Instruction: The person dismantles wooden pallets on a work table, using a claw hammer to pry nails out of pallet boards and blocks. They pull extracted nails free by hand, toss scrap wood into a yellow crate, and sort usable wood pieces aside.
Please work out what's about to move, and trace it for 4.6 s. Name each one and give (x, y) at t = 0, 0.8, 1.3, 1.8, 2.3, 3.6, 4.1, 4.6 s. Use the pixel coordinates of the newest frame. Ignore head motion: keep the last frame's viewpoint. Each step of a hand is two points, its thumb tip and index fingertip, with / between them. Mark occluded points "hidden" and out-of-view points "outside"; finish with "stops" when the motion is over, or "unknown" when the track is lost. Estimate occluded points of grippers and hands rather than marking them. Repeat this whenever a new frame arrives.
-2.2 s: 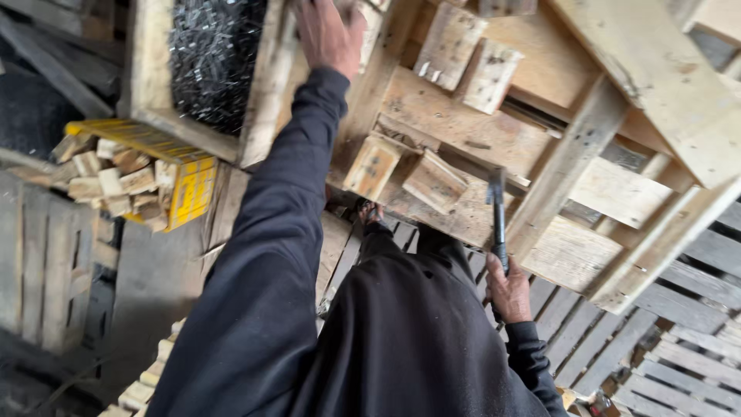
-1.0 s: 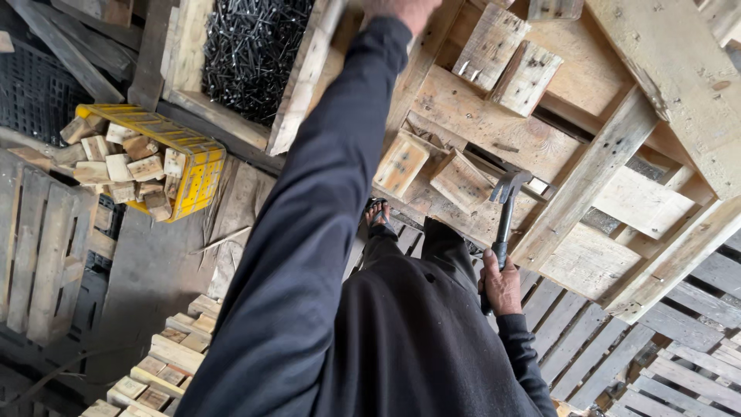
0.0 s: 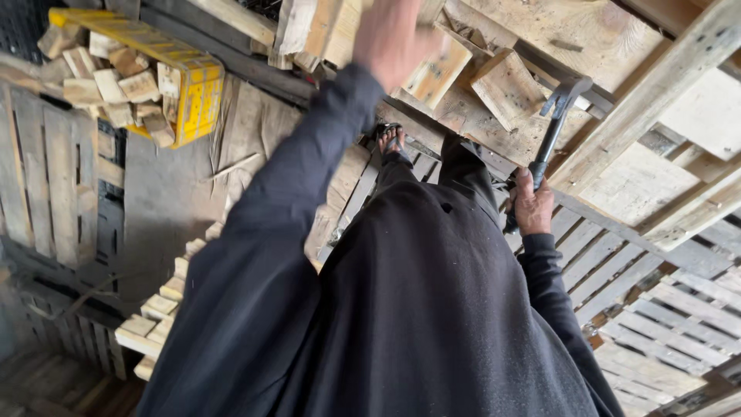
claw hammer with black grip: (544, 148) (540, 143) (644, 134) (684, 144) stops
orange-stained wood block: (437, 67) outside (436, 89) (452, 79) (449, 82) (441, 69) stops
brownish wood block: (508, 89) (508, 89) (508, 89) (508, 89) (508, 89) (494, 101) stops
pale wood block with nail holes: outside outside outside outside (653, 58) (546, 136) stops
left hand: (446, 84)/outside (383, 18)/outside (421, 120)/(434, 59) (452, 129)/(460, 40) (466, 113)/(503, 65) (420, 101)/(476, 37) (429, 96)/(473, 41) unknown
right hand: (522, 162)/(518, 173) (516, 154)/(512, 167) (610, 172)/(611, 185) (623, 34)/outside (631, 76)/(704, 21) (521, 150)/(551, 99) (520, 154)/(547, 106) (517, 151)/(550, 99)

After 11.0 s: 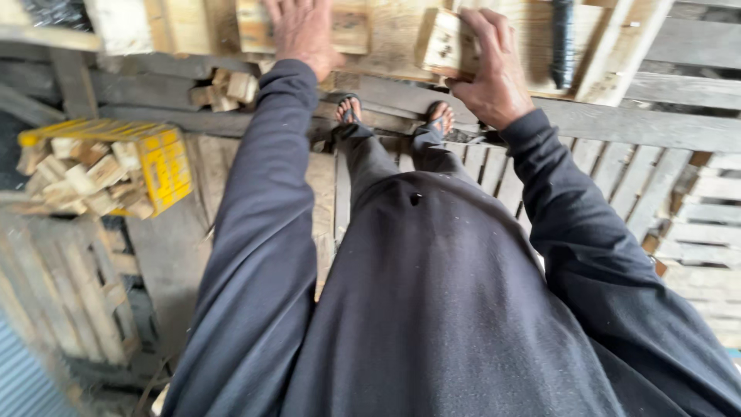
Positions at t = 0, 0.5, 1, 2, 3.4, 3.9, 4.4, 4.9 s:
pale wood block with nail holes: (452, 44) (518, 69) (542, 63) (510, 60) (540, 65) (547, 65) (558, 64) (562, 61)
left hand: (345, 57)/outside (347, 54)/outside (364, 70)/outside (468, 100)/(500, 21) (514, 106)/(523, 34) (511, 104)/(527, 35) (530, 105)/(543, 25) (530, 98)/(543, 27)
right hand: (463, 83)/(472, 20) (521, 96)/(527, 40) (579, 45)/(556, 38) (497, 102)/(535, 37) unknown

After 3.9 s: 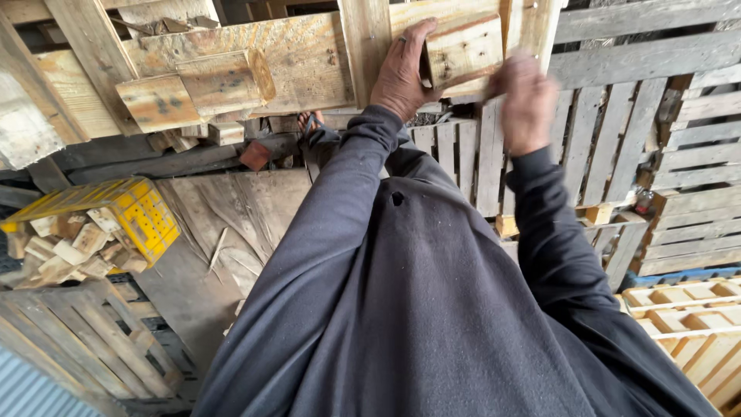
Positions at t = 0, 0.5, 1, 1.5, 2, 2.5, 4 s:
claw hammer with black grip: hidden hidden hidden (522, 143) (504, 99) (516, 126) outside
pale wood block with nail holes: (464, 51) (472, 48) (477, 44) (482, 42) (479, 43) (484, 41) (479, 29)
left hand: (445, 91)/(438, 22) (462, 91)/(450, 10) (461, 83)/(451, 11) (466, 84)/(453, 4) (470, 72)/outside (464, 76)/outside (215, 64)/(166, 43)
right hand: (517, 57)/(504, 66) (512, 2)/(492, 16) outside (500, 188)/(511, 182) (507, 142)/(511, 155) (507, 152)/(507, 159) (338, 16)/outside

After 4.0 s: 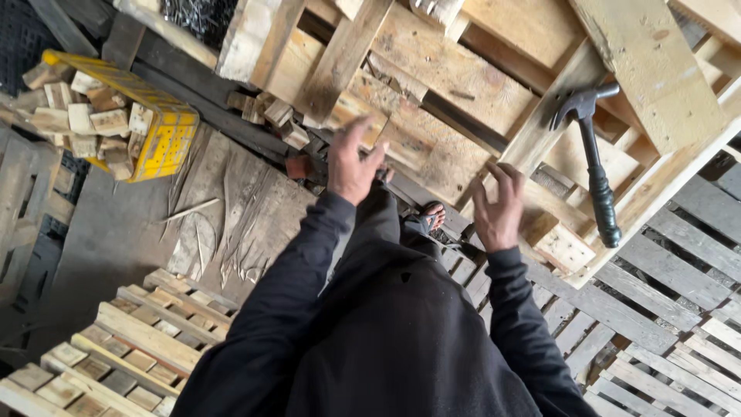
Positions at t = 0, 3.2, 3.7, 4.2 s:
orange-stained wood block: (357, 119) (357, 119) (357, 119) (351, 133)
brownish wood block: (408, 144) (408, 144) (408, 144) (452, 196)
right hand: (483, 176)/(498, 160) (365, 268)/(365, 252) (408, 196)/(433, 164) (466, 226)/(485, 186)

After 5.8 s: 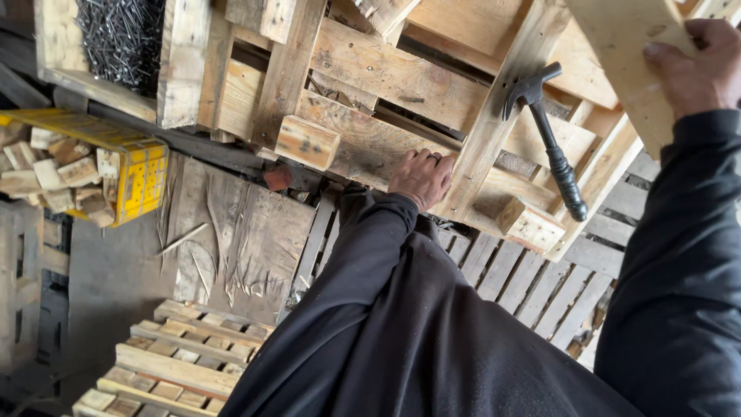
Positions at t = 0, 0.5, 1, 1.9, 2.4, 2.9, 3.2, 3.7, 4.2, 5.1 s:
pale wood block with nail holes: (531, 226) (531, 226) (531, 226) (531, 226) (531, 226) (531, 226) (531, 226) (527, 240) (523, 254) (545, 256)
long yellowish plank: (637, 58) (430, 142) (444, 172) (422, 217) (370, 226) (419, 244) (434, 222) (494, 248) (507, 262) (491, 246)
left hand: (450, 176)/(448, 163) (405, 152)/(400, 140) (365, 102)/(373, 102) (361, 195)/(361, 185) (348, 140)/(355, 132) (426, 238)/(488, 207) (422, 234)/(473, 200) (468, 239)/(515, 204) (476, 238)/(525, 211) (483, 243)/(534, 209)
right hand: (648, 55)/(673, 31) (514, 175)/(523, 168) (495, 184)/(499, 175) (463, 223)/(487, 200) (433, 239)/(458, 229) (389, 264)/(393, 261) (462, 279)/(469, 277) unknown

